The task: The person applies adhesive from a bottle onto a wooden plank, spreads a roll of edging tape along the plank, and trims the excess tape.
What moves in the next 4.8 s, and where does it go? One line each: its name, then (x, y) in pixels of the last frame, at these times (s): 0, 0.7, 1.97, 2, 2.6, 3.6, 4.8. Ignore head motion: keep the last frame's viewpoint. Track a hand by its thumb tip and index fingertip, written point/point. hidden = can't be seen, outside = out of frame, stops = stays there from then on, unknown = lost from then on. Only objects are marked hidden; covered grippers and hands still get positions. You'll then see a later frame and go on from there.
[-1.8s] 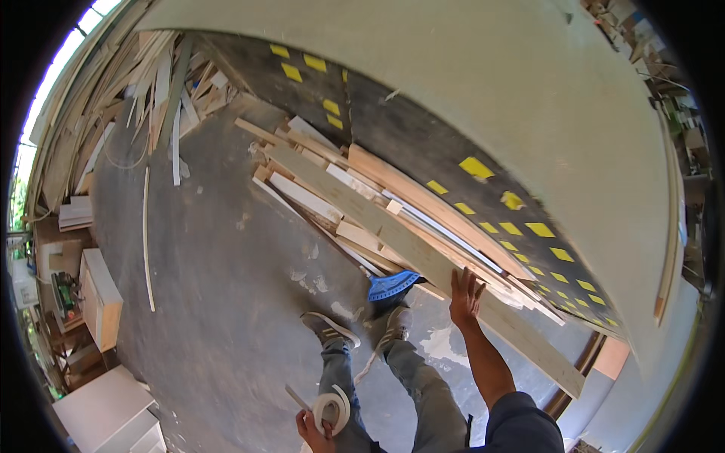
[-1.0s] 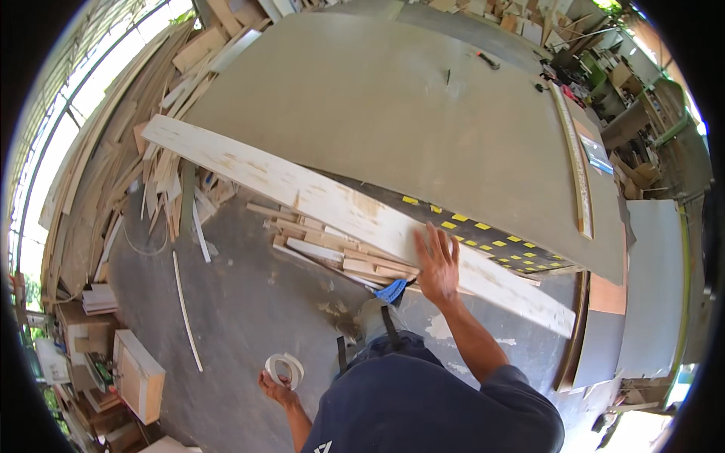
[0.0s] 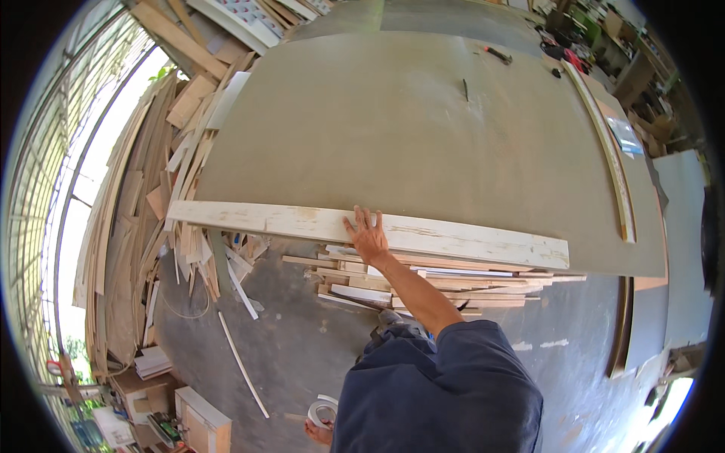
roll of white edging tape: (324, 414) (286, 361) (337, 428) (336, 429) outside outside outside
thin metal blade: hidden hidden (315, 437) (315, 437) outside outside outside
left hand: (302, 419)/(303, 417) (264, 358)/(266, 356) (330, 436)/(330, 433) (332, 437)/(332, 434) outside outside outside
right hand: (347, 243)/(346, 217) (597, 295)/(599, 308) (327, 387)/(327, 379) (326, 390)/(327, 383) (331, 426)/(328, 416) outside outside

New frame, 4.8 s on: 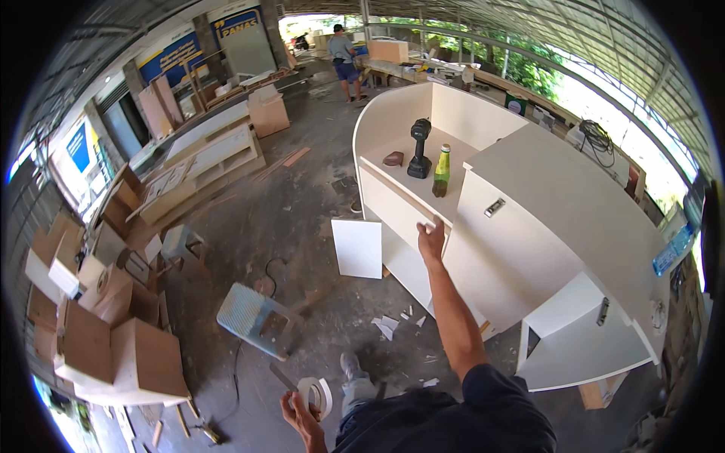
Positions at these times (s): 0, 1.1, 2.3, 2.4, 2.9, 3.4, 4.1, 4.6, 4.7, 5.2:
roll of white edging tape: (313, 398) (381, 323) outside outside hidden hidden hidden hidden hidden hidden
green adhesive bottle with yellow label: (442, 171) (406, 336) hidden hidden hidden hidden hidden hidden hidden hidden
thin metal blade: (282, 377) (401, 314) hidden hidden hidden hidden hidden hidden hidden hidden
left hand: (298, 397)/(299, 396) (378, 315)/(381, 314) outside unknown
right hand: (419, 221)/(438, 213) (377, 344)/(401, 333) unknown

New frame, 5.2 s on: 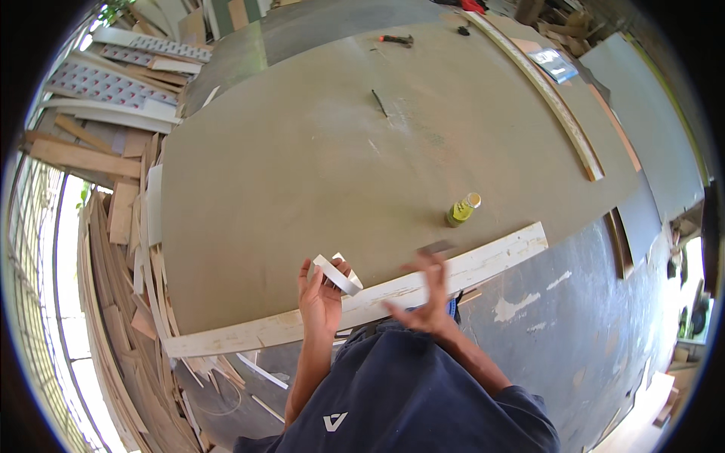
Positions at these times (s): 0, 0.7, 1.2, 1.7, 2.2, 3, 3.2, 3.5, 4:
roll of white edging tape: (336, 274) (313, 274) (215, 300) (221, 314) (209, 312) (225, 306) stops
thin metal blade: (434, 248) (414, 237) (414, 257) (476, 241) hidden hidden hidden hidden hidden
left hand: (315, 268)/(309, 259) (316, 281)/(307, 263) (203, 304)/(202, 294) (222, 317)/(224, 306) (195, 306)/(205, 315) (358, 312)/(356, 290) (408, 306)/(412, 287) (424, 297)/(423, 293) (428, 279)/(421, 283)
right hand: (389, 300)/(414, 257) (408, 255)/(408, 236) (437, 293)/(430, 274) (487, 278)/(485, 260) (523, 276)/(517, 269) (505, 278)/(503, 278) (497, 274)/(495, 275) (495, 273)/(493, 273) (511, 268)/(534, 257)

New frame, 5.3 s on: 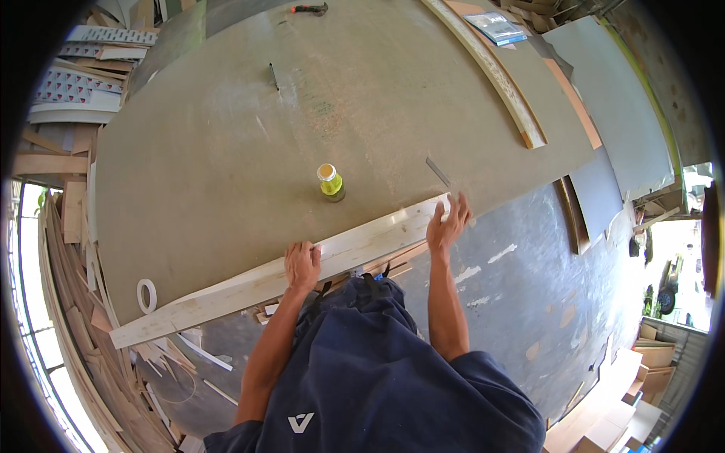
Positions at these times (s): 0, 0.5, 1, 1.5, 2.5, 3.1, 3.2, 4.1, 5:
green adhesive bottle with yellow label: (331, 183) (331, 183) (331, 183) (331, 183) (344, 178) (328, 183) stops
left hand: (319, 247)/(312, 251) (321, 246)/(314, 249) (378, 259)/(381, 233) (392, 262)/(389, 232) (395, 247)/(399, 230) (401, 251)/(402, 225) (400, 252)/(401, 224) (397, 255)/(398, 229) (401, 237)/(404, 216)
right hand: (439, 206)/(451, 196) (399, 215)/(403, 215) (410, 218)/(419, 218) (351, 187)/(340, 208) (363, 179)/(340, 189) (246, 305)/(230, 280) (257, 306)/(240, 280) (247, 395)/(241, 382) (409, 232)/(407, 221)

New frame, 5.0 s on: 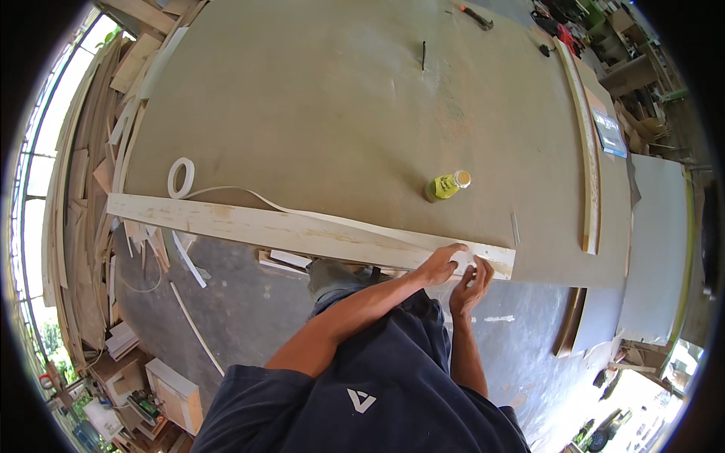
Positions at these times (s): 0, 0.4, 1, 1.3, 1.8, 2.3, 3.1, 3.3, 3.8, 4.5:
green adhesive bottle with yellow label: (445, 186) (445, 186) (445, 186) (445, 186) (445, 186) (445, 186) (441, 183) (446, 233) (460, 259) (498, 281)
left hand: (458, 266)/(469, 249) (395, 220)/(406, 207) (240, 198)/(246, 190) (233, 227)/(239, 213) (247, 219)/(235, 200) (277, 224)/(263, 201) (311, 239)/(319, 231) (332, 246)/(340, 234) (372, 266)/(390, 246) (381, 266)/(397, 243)
right hand: (472, 266)/(476, 256) (467, 259)/(478, 251) (470, 259)/(481, 252) (466, 256)/(481, 250) (467, 257)/(485, 258) (460, 247)/(469, 244) (450, 191)/(435, 184) (442, 232)/(443, 227) (429, 258)/(456, 252) (491, 276)/(508, 277)

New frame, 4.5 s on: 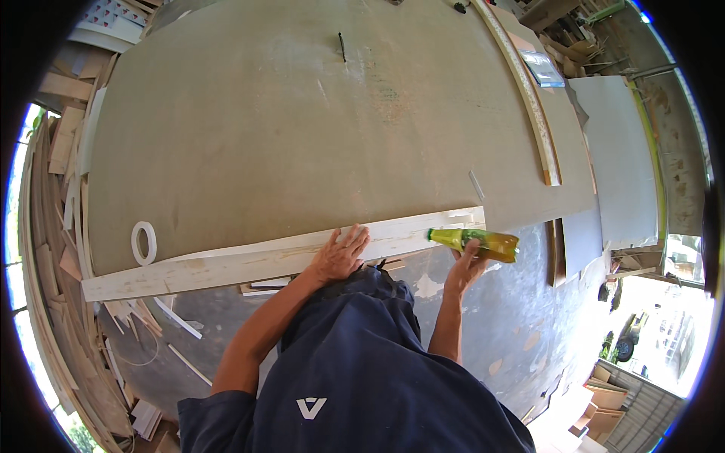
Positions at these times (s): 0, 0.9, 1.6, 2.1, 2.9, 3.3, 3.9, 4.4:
green adhesive bottle with yellow label: (476, 242) (495, 254) (490, 240) (469, 236) (454, 228) (426, 230) (423, 234) (420, 233)
left hand: (361, 262)/(368, 236) (372, 258)/(373, 231) (377, 256)/(379, 230) (379, 254)/(388, 229) (374, 255)/(379, 230) stops
right hand: (467, 239)/(483, 233) (466, 242)/(481, 240) (460, 235)/(478, 226) (439, 235)/(453, 225) (427, 228)/(435, 224) (405, 231)/(414, 225) stops

